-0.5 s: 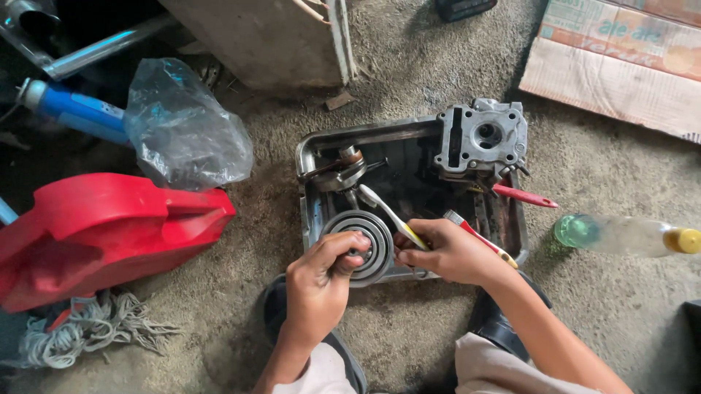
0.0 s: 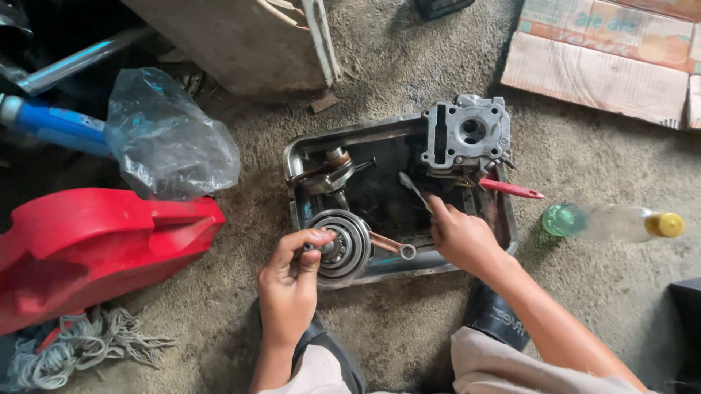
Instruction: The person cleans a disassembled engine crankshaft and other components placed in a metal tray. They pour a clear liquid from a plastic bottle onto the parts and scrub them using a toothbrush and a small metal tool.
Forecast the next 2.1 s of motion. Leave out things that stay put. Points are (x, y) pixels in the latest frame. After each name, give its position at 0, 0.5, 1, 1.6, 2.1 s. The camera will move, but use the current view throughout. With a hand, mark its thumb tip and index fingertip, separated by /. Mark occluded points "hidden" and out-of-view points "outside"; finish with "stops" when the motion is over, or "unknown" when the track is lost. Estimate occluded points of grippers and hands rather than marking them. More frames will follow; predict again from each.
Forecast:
crankshaft half with bearing and connecting rod: (335, 247) (354, 248) (354, 236) (351, 248) (365, 244)
white and yellow toothbrush: (424, 202) (442, 220) (425, 258) (445, 238) (420, 244)
left hand: (319, 246)/(321, 236) (352, 250)/(348, 238) (358, 232)/(348, 221) (333, 242)/(337, 235) (359, 240)/(365, 231)
right hand: (435, 225)/(431, 196) (455, 243)/(440, 212) (444, 290)/(419, 255) (469, 269)/(448, 237) (450, 278)/(426, 243)

